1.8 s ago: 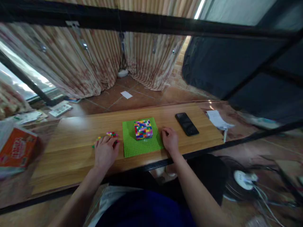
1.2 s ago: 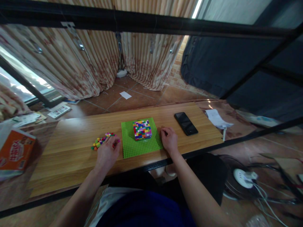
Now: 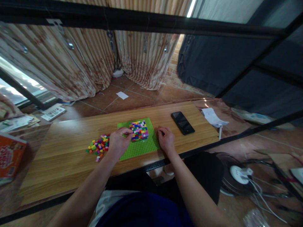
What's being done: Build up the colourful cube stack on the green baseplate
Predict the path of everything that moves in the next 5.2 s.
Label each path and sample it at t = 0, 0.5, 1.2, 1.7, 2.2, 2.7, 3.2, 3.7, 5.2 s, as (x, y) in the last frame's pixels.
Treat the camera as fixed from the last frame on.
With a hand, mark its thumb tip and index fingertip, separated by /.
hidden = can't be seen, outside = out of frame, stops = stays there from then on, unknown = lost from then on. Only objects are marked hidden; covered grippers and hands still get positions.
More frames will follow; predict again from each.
small pink brick: (97, 160) (97, 160) (97, 160) (97, 160) (97, 160) (118, 149) (133, 135) (135, 133) hidden
left hand: (132, 134)/(133, 135) (134, 133)/(134, 133) (135, 133)/(133, 132) (103, 156)/(102, 154) (100, 158)/(100, 161) (118, 150)/(119, 149) (133, 136)/(134, 136) (135, 134)/(136, 135) (128, 138)/(128, 136)

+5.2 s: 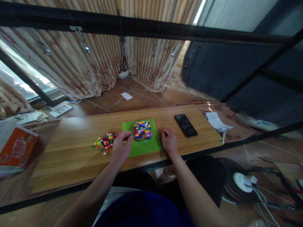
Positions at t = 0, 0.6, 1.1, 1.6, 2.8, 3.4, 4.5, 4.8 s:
small white brick: (105, 153) (105, 153) (109, 150) (133, 135) (138, 133) hidden hidden hidden
left hand: (132, 136)/(132, 135) (104, 155)/(105, 152) (108, 151)/(109, 151) (132, 136)/(133, 137) (137, 133)/(138, 136) (124, 144)/(126, 143) (127, 138)/(128, 139) (134, 133)/(135, 133)

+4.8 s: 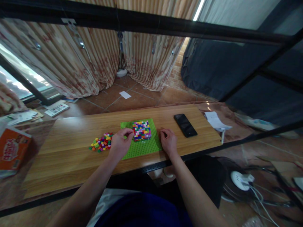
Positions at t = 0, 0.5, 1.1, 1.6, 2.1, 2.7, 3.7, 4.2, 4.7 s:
small yellow brick: hidden hidden hidden hidden hidden hidden (106, 145) (110, 145) (112, 145)
left hand: (133, 133)/(134, 134) (135, 133)/(134, 133) (133, 134)/(133, 134) (107, 146)/(108, 145) (104, 149)/(105, 147) (105, 148)/(105, 147) (107, 147)/(106, 147) (109, 146)/(110, 146) (111, 147)/(112, 147)

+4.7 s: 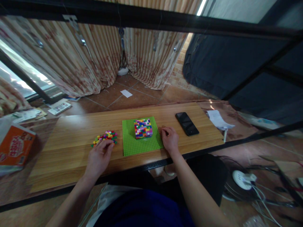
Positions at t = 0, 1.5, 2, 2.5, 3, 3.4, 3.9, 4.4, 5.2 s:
small yellow brick: (114, 143) (125, 137) (130, 134) (133, 133) (137, 130) stops
left hand: (113, 144)/(113, 145) (124, 138)/(125, 139) (129, 135)/(130, 134) (132, 134)/(134, 134) (135, 132)/(137, 132) stops

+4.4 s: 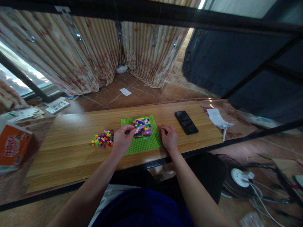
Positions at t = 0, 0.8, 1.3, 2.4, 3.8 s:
left hand: (135, 130)/(135, 130) (136, 130)/(135, 129) (135, 129)/(135, 129) (135, 129)/(135, 129) (107, 144)/(110, 141)

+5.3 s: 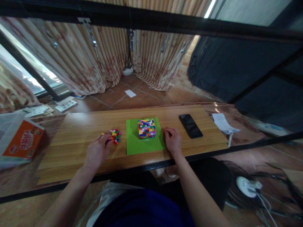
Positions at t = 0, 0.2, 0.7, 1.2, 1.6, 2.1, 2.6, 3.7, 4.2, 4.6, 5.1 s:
small purple brick: hidden (117, 138) (129, 134) (140, 132) (140, 130) (140, 131) (140, 131) hidden hidden hidden hidden
small red brick: hidden hidden hidden hidden hidden hidden hidden (115, 142) (118, 141) (134, 135) (143, 132)
left hand: (111, 141)/(112, 138) (116, 140)/(116, 139) (128, 135)/(131, 135) (139, 133)/(140, 132) (140, 133)/(139, 128) (141, 133)/(139, 129) (140, 133)/(138, 130) (115, 144)/(116, 144) (118, 142)/(117, 142) (134, 136)/(134, 138) (142, 133)/(144, 133)

